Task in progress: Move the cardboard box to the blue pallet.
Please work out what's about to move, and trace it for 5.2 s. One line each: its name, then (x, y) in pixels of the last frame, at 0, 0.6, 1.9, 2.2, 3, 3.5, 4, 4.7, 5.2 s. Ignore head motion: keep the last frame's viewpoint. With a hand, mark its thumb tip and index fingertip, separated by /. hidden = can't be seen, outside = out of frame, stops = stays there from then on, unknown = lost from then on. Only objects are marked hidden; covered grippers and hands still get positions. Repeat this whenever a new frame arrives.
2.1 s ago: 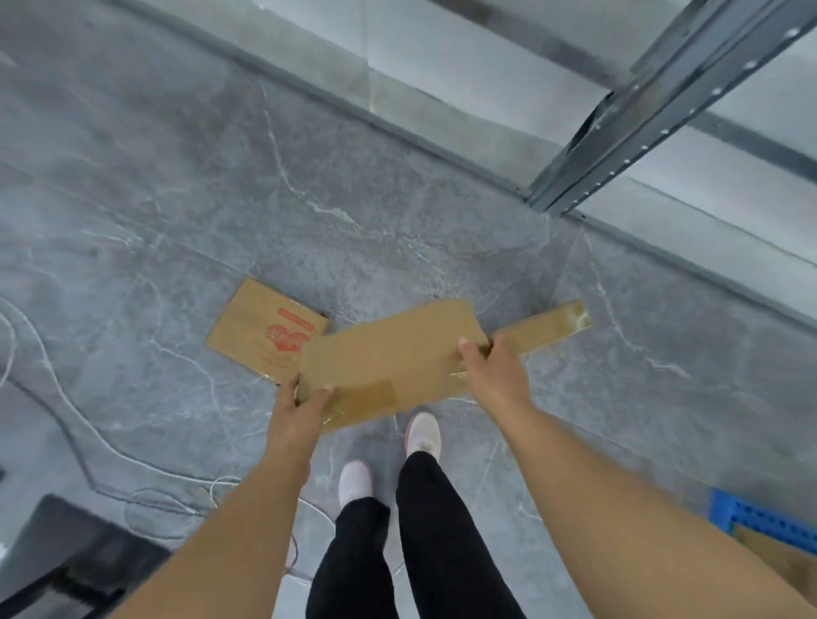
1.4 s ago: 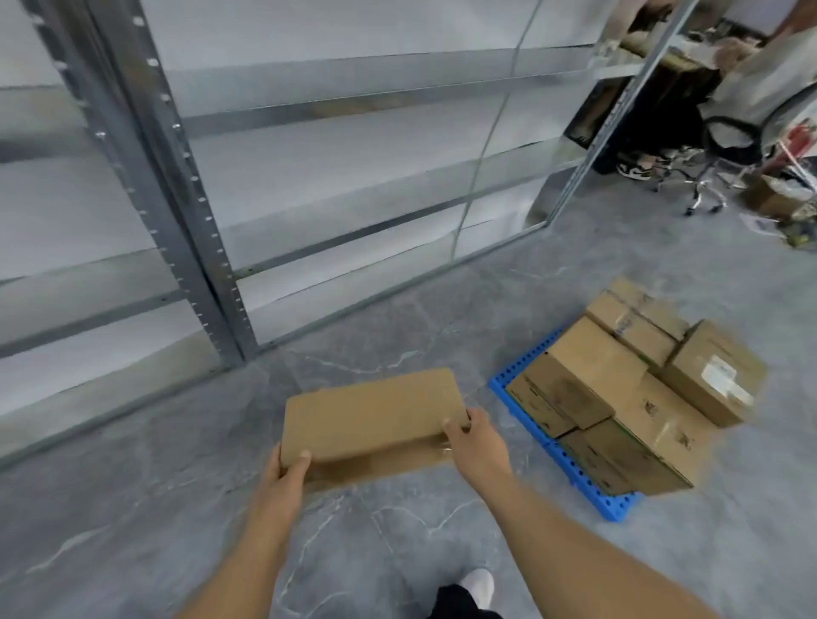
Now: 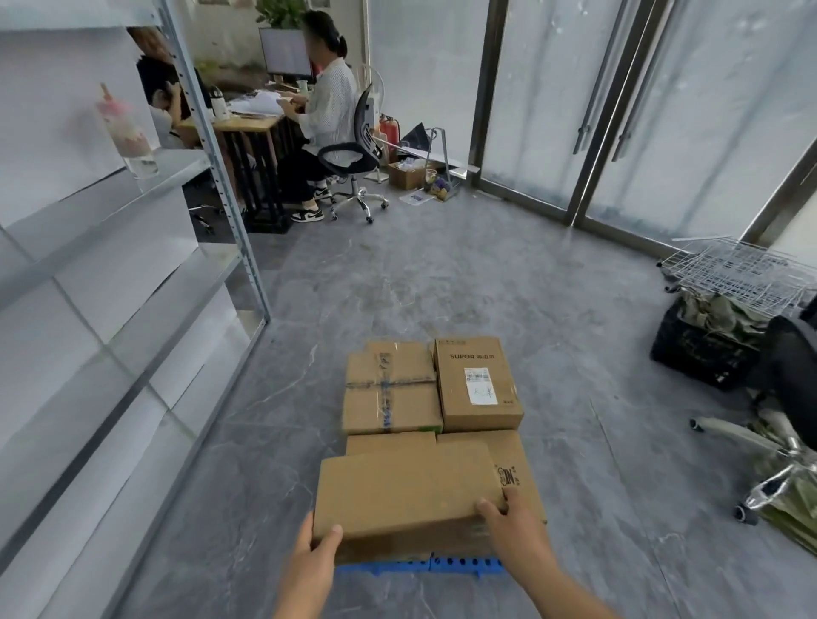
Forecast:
plain rectangular cardboard box: (408, 495) (532, 434) (597, 289) (559, 275) (473, 306) (459, 335) (460, 344) (477, 303) (477, 303)
left hand: (335, 519)/(308, 507) (470, 438)/(444, 420) (559, 299)/(536, 296) (528, 287)/(508, 285) (446, 314)/(432, 313) (432, 342)/(421, 340) (430, 349)/(422, 349) (456, 310)/(438, 310) (502, 308)/(478, 320)
right hand: (481, 497)/(489, 496) (605, 455)/(610, 458) (642, 291)/(645, 297) (598, 277)/(602, 280) (505, 312)/(509, 314) (488, 344)/(493, 347) (492, 355)/(492, 356) (491, 304)/(486, 306) (506, 286)/(496, 287)

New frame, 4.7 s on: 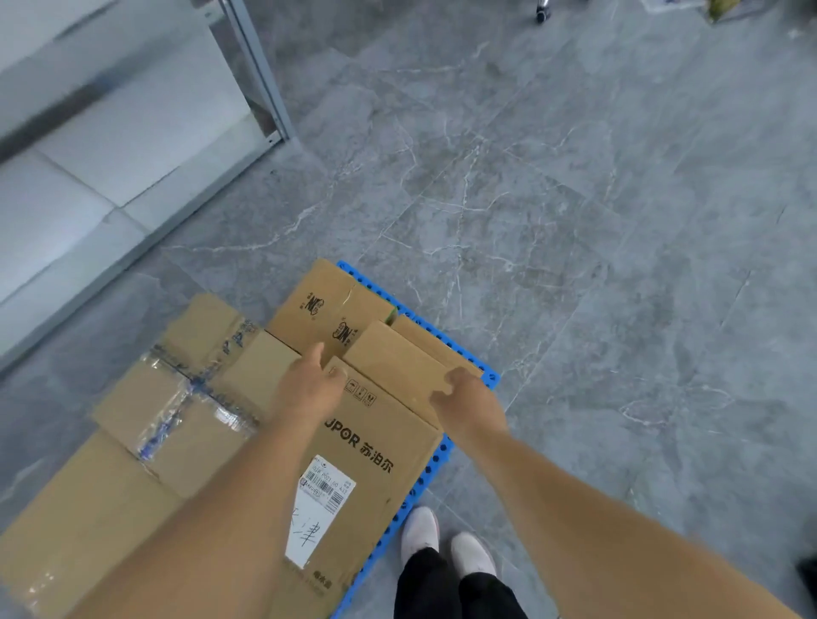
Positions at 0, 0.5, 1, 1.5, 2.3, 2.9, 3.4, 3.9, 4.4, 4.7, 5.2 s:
left hand: (340, 365)/(319, 336) (236, 581)/(168, 546) outside unknown
right hand: (441, 393)/(445, 377) (349, 494)/(372, 440) outside unknown

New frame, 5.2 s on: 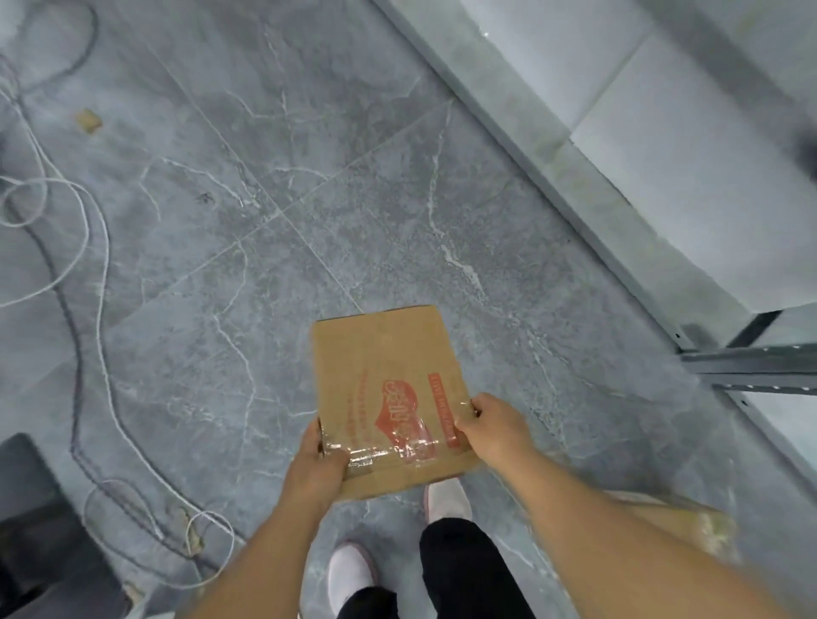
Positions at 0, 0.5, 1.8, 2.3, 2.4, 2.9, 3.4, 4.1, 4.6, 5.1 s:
flat cardboard box with red heart print: (391, 398) (594, 528) hidden hidden hidden hidden hidden outside outside outside
left hand: (344, 445)/(339, 408) outside/(499, 551) unknown
right hand: (461, 410)/(462, 415) outside unknown

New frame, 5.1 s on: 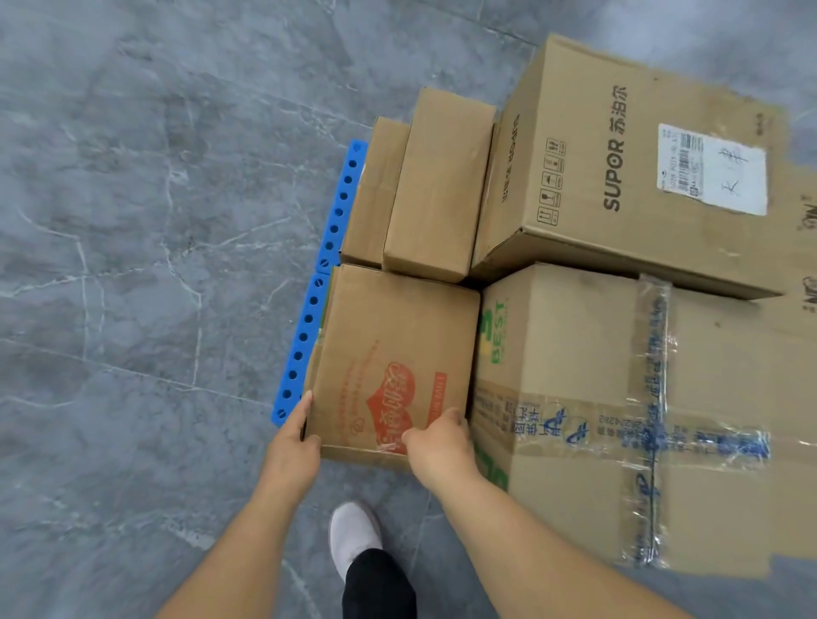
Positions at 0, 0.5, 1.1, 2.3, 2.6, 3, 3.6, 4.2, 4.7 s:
left hand: (307, 436)/(304, 390) (310, 443)/(258, 405) outside unknown
right hand: (413, 427)/(457, 405) (472, 435)/(477, 414) unknown

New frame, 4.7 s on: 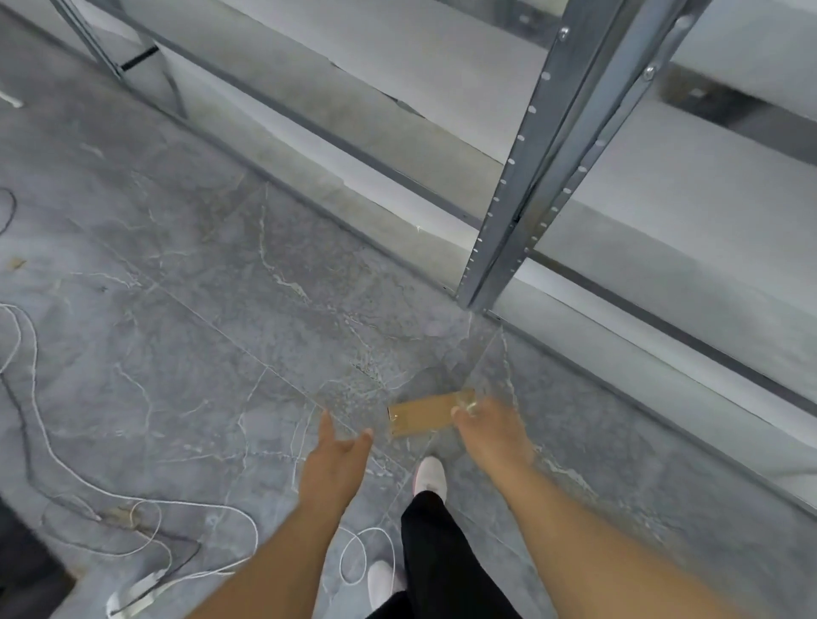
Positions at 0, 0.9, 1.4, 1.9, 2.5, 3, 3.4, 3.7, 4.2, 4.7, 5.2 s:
narrow taped cardboard box with shipping label: (430, 412) (430, 409) (437, 412) (479, 468) outside outside hidden hidden hidden hidden hidden
left hand: (364, 425)/(322, 407) (402, 404)/(382, 407) (402, 394)/(392, 404) (438, 416)/(416, 409) outside outside unknown
right hand: (460, 407)/(467, 411) (460, 385)/(478, 389) (475, 395)/(488, 405) (549, 481)/(551, 497) outside unknown

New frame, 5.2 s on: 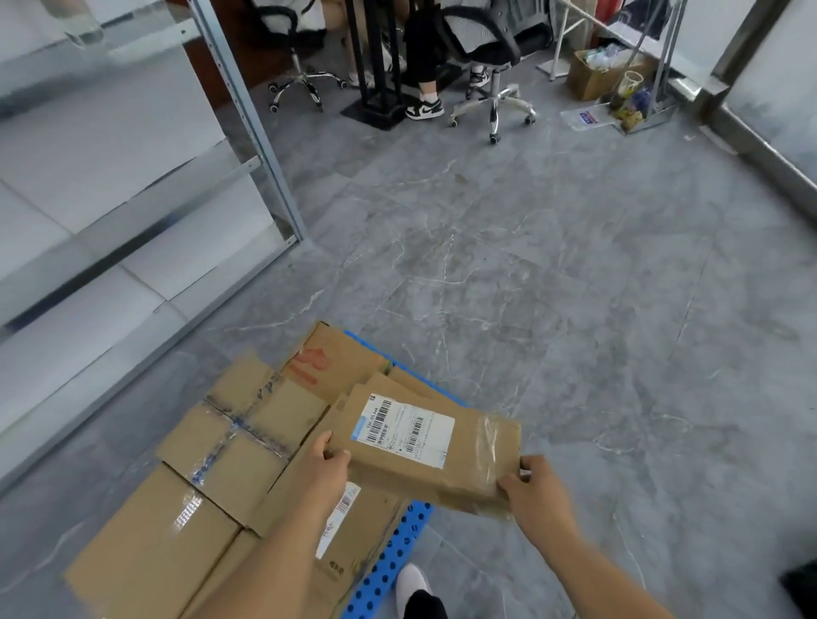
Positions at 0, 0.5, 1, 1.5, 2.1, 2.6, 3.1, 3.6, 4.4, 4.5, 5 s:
narrow taped cardboard box with shipping label: (428, 447) (384, 370) (345, 335) (320, 352) (320, 364) (319, 366) (311, 365) stops
left hand: (342, 448)/(327, 424) (314, 371)/(308, 357) (291, 334)/(289, 323) (267, 346)/(265, 333) (270, 355)/(265, 344) (272, 355)/(267, 341) (300, 387)/(277, 369) (266, 489)/(220, 463) outside outside outside
right hand: (506, 477)/(508, 464) (446, 400)/(447, 393) (389, 359)/(391, 358) (358, 381)/(351, 379) (355, 378)/(357, 383) (362, 373)/(362, 369) (344, 374)/(352, 361) (311, 457)/(334, 423) outside outside outside

